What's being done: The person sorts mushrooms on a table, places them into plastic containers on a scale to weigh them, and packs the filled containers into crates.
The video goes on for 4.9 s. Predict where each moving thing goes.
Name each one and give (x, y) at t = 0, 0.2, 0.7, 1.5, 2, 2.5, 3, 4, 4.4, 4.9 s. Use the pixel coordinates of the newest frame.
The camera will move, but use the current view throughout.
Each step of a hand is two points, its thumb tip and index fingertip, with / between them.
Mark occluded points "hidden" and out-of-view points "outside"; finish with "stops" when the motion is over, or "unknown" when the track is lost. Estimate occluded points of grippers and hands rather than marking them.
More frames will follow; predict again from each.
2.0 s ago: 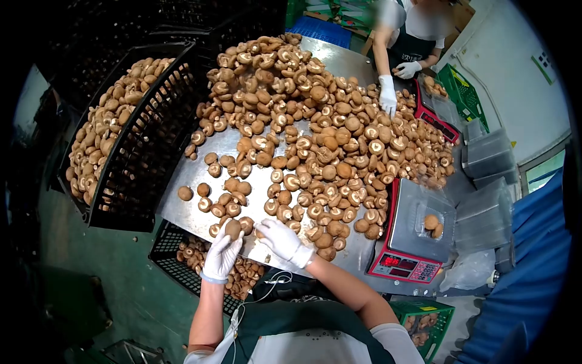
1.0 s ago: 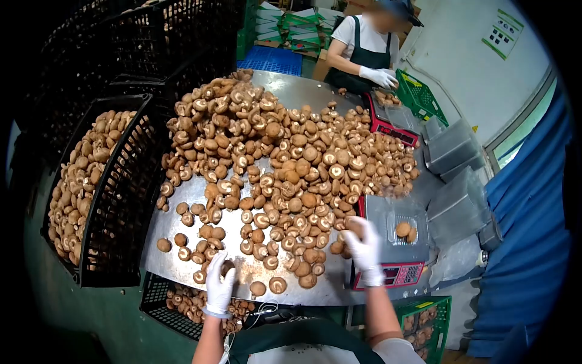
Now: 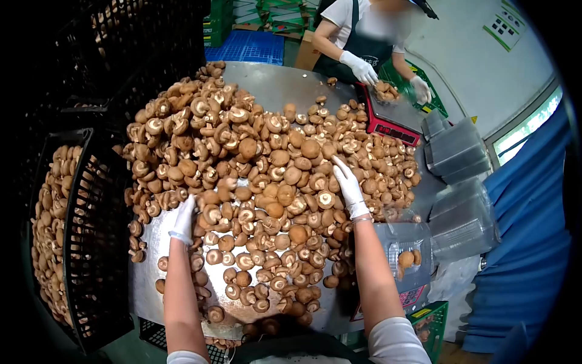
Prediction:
heap of shiitake mushrooms: (273, 196) (279, 205) (218, 233) (211, 247) (208, 256) (208, 256) (208, 256) hidden hidden hidden
pair of shiitake mushrooms: hidden hidden hidden hidden hidden (207, 227) (208, 249) (424, 251) (407, 256) (407, 256)
brown shiitake mushroom: hidden hidden hidden hidden hidden (236, 211) (244, 224) (432, 251) (424, 256) hidden
left hand: (191, 195)/(199, 196) (232, 182)/(241, 184) (181, 218)/(190, 213) (180, 245)/(175, 236) (207, 247)/(201, 232) (216, 243)/(213, 232) (189, 241)/(207, 235) (423, 258)/(426, 236) (371, 296)/(373, 280) (222, 291)/(215, 281)
right hand: (333, 168)/(333, 158) (325, 168)/(322, 158) (226, 222)/(226, 204) (322, 206)/(326, 196) (233, 203)/(228, 184) (244, 225)/(226, 208) (248, 225)/(244, 214) (431, 255)/(438, 239) (425, 263)/(427, 251) (303, 264)/(301, 247)

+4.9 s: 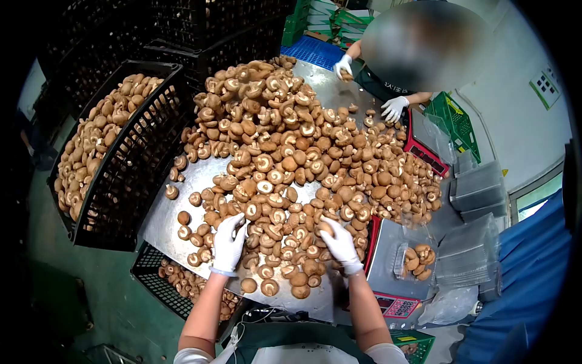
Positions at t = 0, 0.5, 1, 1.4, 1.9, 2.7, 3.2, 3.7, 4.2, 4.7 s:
brown shiitake mushroom: hidden hidden hidden (226, 181) (185, 262) hidden hidden hidden hidden hidden
pair of shiitake mushrooms: (326, 227) (276, 194) (263, 181) (281, 158) (306, 167) (306, 189) (341, 247) (428, 286) (453, 282) (435, 276)
brown shiitake mushroom: hidden hidden hidden hidden hidden (236, 141) (325, 200) (424, 254) (431, 260) (431, 260)
left hand: (243, 229)/(241, 218) (231, 223)/(235, 213) (190, 215)/(196, 210) (221, 187)/(218, 173) (182, 220)/(191, 212) (223, 135)/(237, 136) (313, 191)/(328, 190) (422, 253)/(422, 246) (427, 271)/(426, 257) (248, 287)/(240, 269)
right hand: (321, 233)/(324, 218) (272, 198)/(277, 189) (258, 185)/(267, 182) (274, 161)/(281, 152) (314, 163)/(307, 153) (320, 183)/(304, 173) (353, 244)/(343, 227) (441, 288)/(435, 270) (465, 276)/(459, 259) (434, 274)/(453, 233)

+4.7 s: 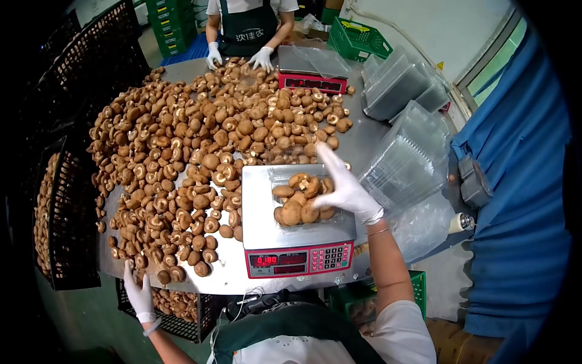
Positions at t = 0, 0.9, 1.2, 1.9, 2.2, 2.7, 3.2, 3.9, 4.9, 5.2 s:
clear plastic clamshell container: (303, 200) (303, 200) (303, 200) (294, 216) (349, 231) (404, 315) hidden hidden hidden hidden
clear plastic clamshell container: hidden hidden hidden hidden hidden hidden (398, 182) (371, 169) (261, 214) (261, 214)
handful of shiitake mushrooms: hidden hidden hidden hidden hidden hidden hidden (171, 277) (124, 256) (128, 254)
left hand: (140, 275)/(127, 261) (311, 212)/(309, 185) (276, 209)/(271, 185) (258, 235)/(258, 228) (312, 257)/(313, 252) (357, 274)/(363, 270) (242, 266)/(249, 256) (167, 274)/(168, 268) (105, 250)/(117, 244) (113, 252)/(122, 241)
right hand: (309, 207)/(319, 145) (314, 212)/(312, 186) (354, 185)/(358, 166) (325, 228)/(323, 232) (381, 258)/(378, 257) (425, 329)/(423, 329) (429, 174)/(431, 169) (379, 193)/(382, 193) (125, 208)/(128, 198) (116, 235)/(120, 228)

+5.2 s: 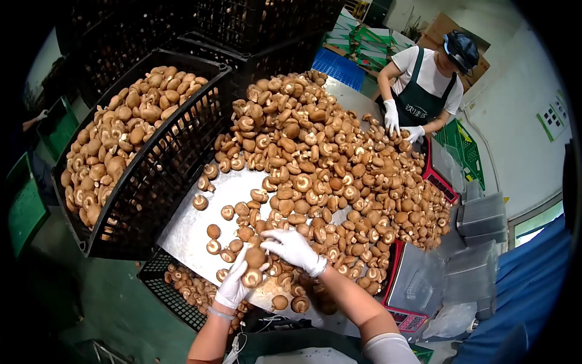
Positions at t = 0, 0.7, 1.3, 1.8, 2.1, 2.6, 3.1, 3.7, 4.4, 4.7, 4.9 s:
handful of shiitake mushrooms: (254, 267) (234, 250) (216, 268) (267, 274) (349, 279) (427, 289) (429, 296) stops
left hand: (245, 261)/(252, 248) (243, 252)/(225, 232) (197, 247)/(208, 240) (267, 275)/(262, 250) (278, 279)/(278, 261) (209, 262)/(211, 256) (219, 268)/(218, 261) (263, 192)/(253, 176) (293, 155)/(301, 166) (320, 190)/(321, 184) (339, 225)/(334, 202)
right hand: (264, 246)/(264, 236) (275, 228)/(269, 221) (272, 194)/(265, 190) (272, 261)/(255, 257) (353, 283)/(352, 267) (428, 292)/(444, 281) (261, 264)/(265, 243) (332, 164)/(336, 150) (316, 162)/(315, 154) (338, 193)/(338, 177) (342, 221)/(347, 201)

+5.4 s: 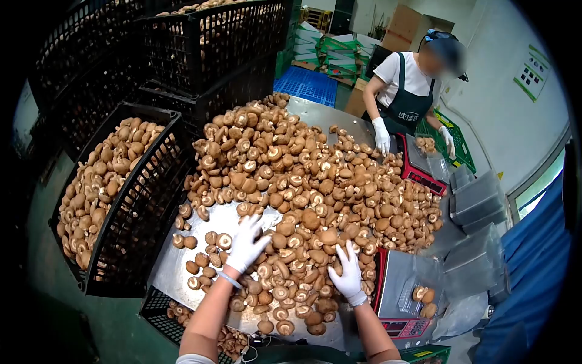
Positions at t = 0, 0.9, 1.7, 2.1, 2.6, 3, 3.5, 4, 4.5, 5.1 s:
pair of shiitake mushrooms: hidden (260, 215) (224, 302) hidden hidden hidden hidden hidden hidden hidden
handful of shiitake mushrooms: hidden hidden (340, 253) (339, 251) (392, 283) (421, 294) (422, 299) stops
pair of shiitake mushrooms: hidden hidden hidden hidden hidden hidden hidden (246, 248) (248, 257) (282, 295)
left hand: (269, 238)/(263, 220) (244, 205)/(270, 206) (216, 284)/(223, 276) (267, 281)/(271, 270) (276, 296)/(282, 289) (266, 305)/(270, 296) (259, 260)/(260, 244) (235, 248)/(243, 242) (236, 253)/(245, 245) (276, 295)/(280, 273)
right hand: (330, 269)/(338, 247) (361, 255)/(358, 242) (342, 245)/(340, 238) (340, 242)/(332, 232) (405, 278)/(395, 265) (417, 296)/(435, 283) (280, 251)/(277, 233) (320, 219)/(311, 216) (303, 223)/(308, 205) (278, 284)/(268, 272)

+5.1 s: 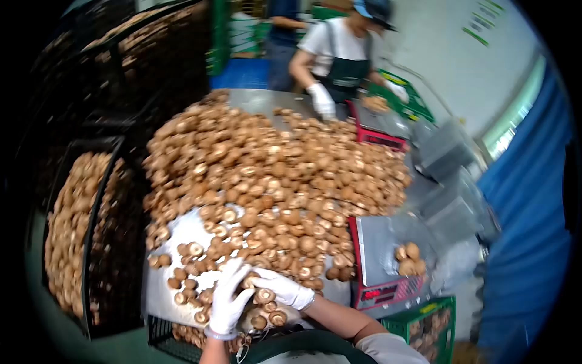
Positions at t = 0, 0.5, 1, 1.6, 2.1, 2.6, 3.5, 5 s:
pair of shiitake mushrooms: (257, 289) (404, 259) (399, 259) stops
handful of shiitake mushrooms: hidden hidden hidden (295, 212) (329, 252) (328, 301) (395, 333) (334, 334)
left hand: (251, 291)/(248, 268) (226, 296)/(226, 285) (242, 292)/(238, 283) (246, 282)/(246, 273) (270, 305)/(273, 300) (290, 325)/(292, 320) outside outside
right hand: (251, 279)/(240, 269) (384, 259)/(399, 242) (305, 247)/(307, 236) (283, 219)/(292, 209) (339, 244)/(322, 234) (328, 313)/(325, 289) (406, 324)/(390, 320) (341, 328)/(323, 323)

